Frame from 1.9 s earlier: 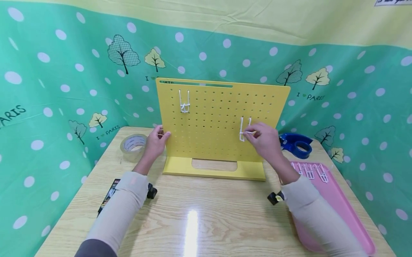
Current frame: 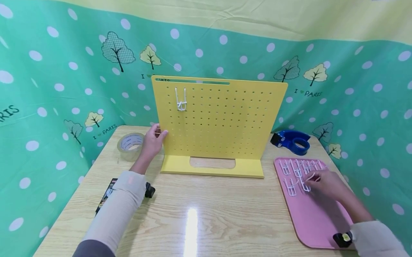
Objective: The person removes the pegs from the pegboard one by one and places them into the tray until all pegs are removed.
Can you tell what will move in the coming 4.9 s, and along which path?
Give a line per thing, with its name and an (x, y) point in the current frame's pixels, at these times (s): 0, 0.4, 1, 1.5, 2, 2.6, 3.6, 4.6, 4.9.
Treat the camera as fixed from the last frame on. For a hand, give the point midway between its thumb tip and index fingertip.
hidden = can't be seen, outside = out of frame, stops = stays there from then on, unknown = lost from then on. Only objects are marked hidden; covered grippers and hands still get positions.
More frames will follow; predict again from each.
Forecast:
right hand: (304, 185) (304, 190) (305, 190) (313, 178) (297, 160) (266, 144) (216, 117) (178, 102) (177, 102)

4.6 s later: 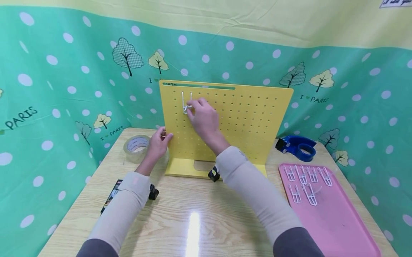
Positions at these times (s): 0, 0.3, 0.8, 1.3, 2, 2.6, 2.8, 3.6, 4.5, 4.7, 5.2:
white wire peg hook: (187, 105) (186, 105) (186, 104) (194, 109) (237, 130) (269, 142) (281, 147) (321, 166) (324, 192) (323, 193) (321, 194)
right hand: (184, 106) (183, 105) (183, 105) (192, 110) (236, 131) (270, 144) (282, 149) (323, 169) (324, 194) stops

